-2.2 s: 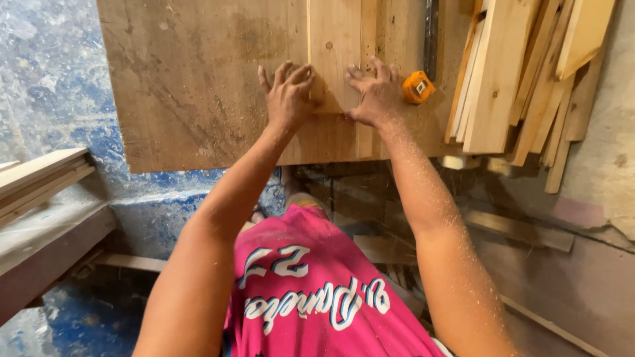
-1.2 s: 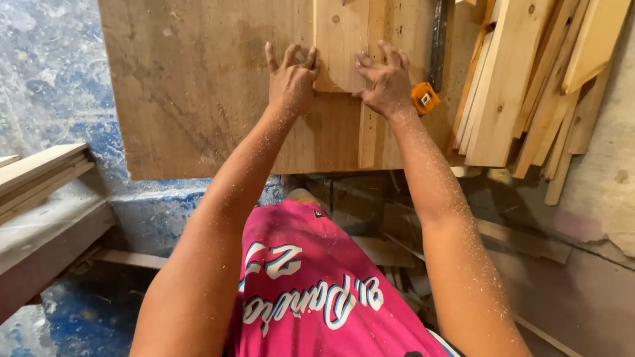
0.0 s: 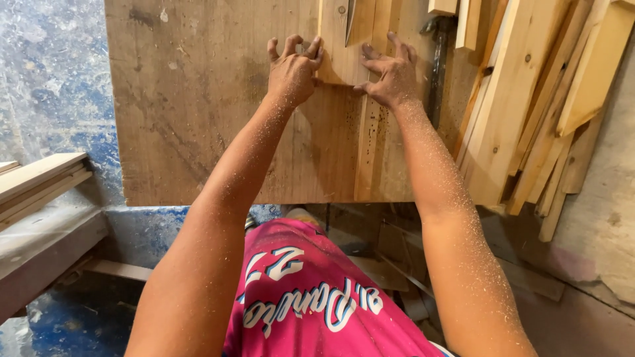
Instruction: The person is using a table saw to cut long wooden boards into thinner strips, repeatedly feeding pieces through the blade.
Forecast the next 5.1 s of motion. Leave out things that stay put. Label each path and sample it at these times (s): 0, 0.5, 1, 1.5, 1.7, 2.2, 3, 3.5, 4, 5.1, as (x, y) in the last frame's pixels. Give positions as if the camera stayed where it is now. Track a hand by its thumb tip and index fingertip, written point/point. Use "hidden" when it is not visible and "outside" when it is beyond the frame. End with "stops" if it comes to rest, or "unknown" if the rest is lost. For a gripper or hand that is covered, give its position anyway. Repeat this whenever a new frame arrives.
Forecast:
knotty pine board: (342, 42) (338, 29) (333, 8) outside outside outside outside outside outside (342, 185)
left hand: (319, 84)/(323, 57) (316, 63)/(323, 36) (319, 44)/(324, 14) outside outside (221, 80)/(211, 64) (224, 91)/(210, 67) (222, 77)/(204, 60) (253, 161)/(222, 134) (335, 217)/(333, 197)
right hand: (353, 83)/(364, 60) (354, 64)/(366, 47) (349, 43)/(366, 33) (371, 32)/(370, 14) (367, 17)/outside outside outside outside (471, 35)/(512, 27) (318, 305)/(345, 284)

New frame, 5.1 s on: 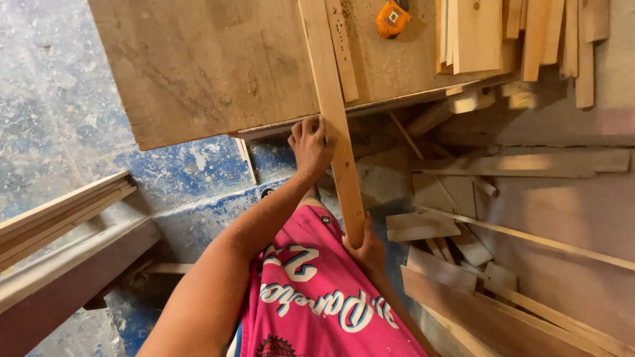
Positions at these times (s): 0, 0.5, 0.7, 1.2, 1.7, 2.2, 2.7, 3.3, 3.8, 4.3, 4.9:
knotty pine board: (330, 109) (329, 95) (329, 89) (325, 72) (320, 61) (319, 61) (314, 49) (301, 25) (304, 11) outside outside
left hand: (332, 142)/(323, 121) (344, 132)/(319, 98) (341, 119)/(316, 88) (332, 90)/(310, 63) (330, 98)/(311, 72) (326, 84)/(308, 56) (322, 96)/(310, 77) (317, 97)/(308, 73) (314, 77)/(302, 55) (151, 38)/(134, 35) (150, 31)/(133, 35)
right hand: (343, 239)/(366, 213) (341, 221)/(366, 195) (340, 213)/(364, 188) (334, 181)/(359, 156) (325, 152)/(352, 126) (341, 169)/(329, 118) (339, 136)/(323, 101) (335, 103)/(307, 59) (320, 80)/(311, 31) (316, 59)/outside (312, 35)/outside

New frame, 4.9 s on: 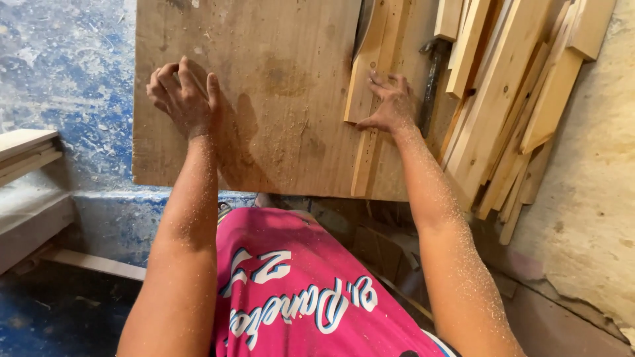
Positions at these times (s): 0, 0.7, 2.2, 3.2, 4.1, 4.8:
knotty pine board: (367, 60) (376, 38) outside outside (457, 25) hidden
wide pine board: (496, 101) (496, 101) (496, 101) (496, 101) (522, 88) (584, 243)
left hand: (209, 72)/(184, 61) (214, 71)/(186, 60) (217, 63)/(188, 55) (213, 78)/(186, 57) (176, 68)/(159, 76) (280, 131)/(268, 100)
right hand: (355, 129)/(370, 80) (358, 99)/(378, 55) outside outside (474, 120)/(497, 129) (477, 219)/(529, 213)

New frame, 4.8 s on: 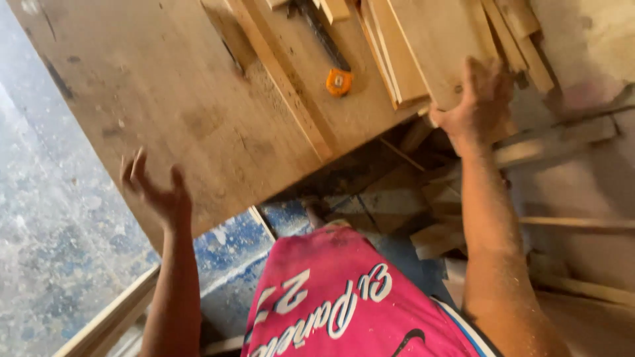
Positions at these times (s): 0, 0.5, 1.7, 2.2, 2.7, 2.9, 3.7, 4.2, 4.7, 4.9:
wide pine board: (446, 45) outside (313, 202) (303, 189) (281, 172) (269, 170) (235, 165) (206, 168) (183, 164) (183, 157)
left hand: (172, 165)/(143, 154) (342, 207)/(346, 172) (317, 196)/(288, 186) (319, 190)/(287, 175) (304, 175)/(272, 159) (299, 171)/(270, 157) (304, 183)/(273, 158) (297, 171)/(267, 148) (284, 149)/(255, 128) (292, 163)/(265, 141)
right hand: (433, 101)/(466, 54) (469, 162)/(481, 197) (388, 289)/(368, 277) (383, 275)/(364, 261) (378, 257)/(353, 242) (373, 253)/(349, 238) (356, 228)/(334, 212) (349, 218)/(323, 198) (330, 197)/(307, 178) (328, 189)/(308, 171)

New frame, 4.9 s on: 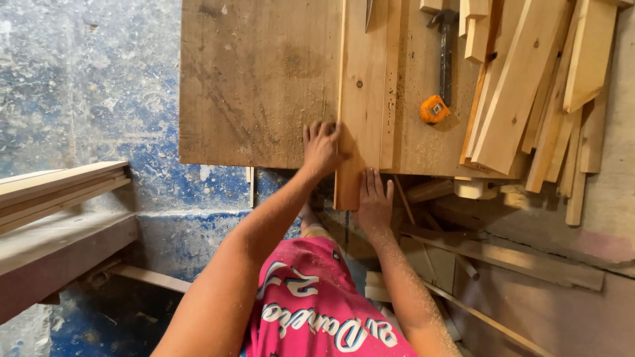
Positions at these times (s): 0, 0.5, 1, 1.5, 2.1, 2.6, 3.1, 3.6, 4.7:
wide pine board: (362, 99) (362, 93) (361, 99) (359, 85) (360, 83) (363, 77) (363, 55) (361, 49) (355, 28)
left hand: (352, 156)/(341, 121) (351, 142)/(343, 116) (347, 136)/(341, 104) (346, 118)/(340, 89) (343, 142)/(341, 114) (339, 140)/(336, 134) (338, 115)/(337, 110) (337, 98)/(337, 94) (337, 68)/(341, 61)
right hand: (367, 199)/(363, 173) (366, 184)/(363, 152) (371, 180)/(372, 150) (369, 163)/(371, 134) (369, 154)/(373, 124) (371, 143)/(373, 111) (371, 119)/(375, 98) (371, 100)/(375, 87) (368, 69)/(375, 59)

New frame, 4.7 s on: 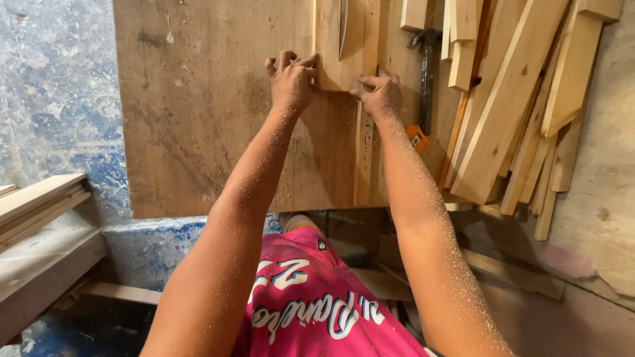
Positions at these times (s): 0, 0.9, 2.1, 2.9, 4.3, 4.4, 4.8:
wide pine board: (335, 48) (326, 32) outside (253, 40) (350, 192) (351, 188) (353, 173)
left hand: (315, 91)/(320, 83) (305, 47)/(311, 35) (247, 46)/(222, 18) (262, 109)/(229, 90) (349, 211)/(337, 181) (350, 208)/(337, 176) (353, 186)/(338, 154)
right hand: (350, 91)/(358, 80) (357, 64)/(357, 49) (385, 240)/(381, 241) (359, 257)/(366, 250) (325, 306)/(354, 285) (326, 303)/(354, 282) (328, 284)/(356, 263)

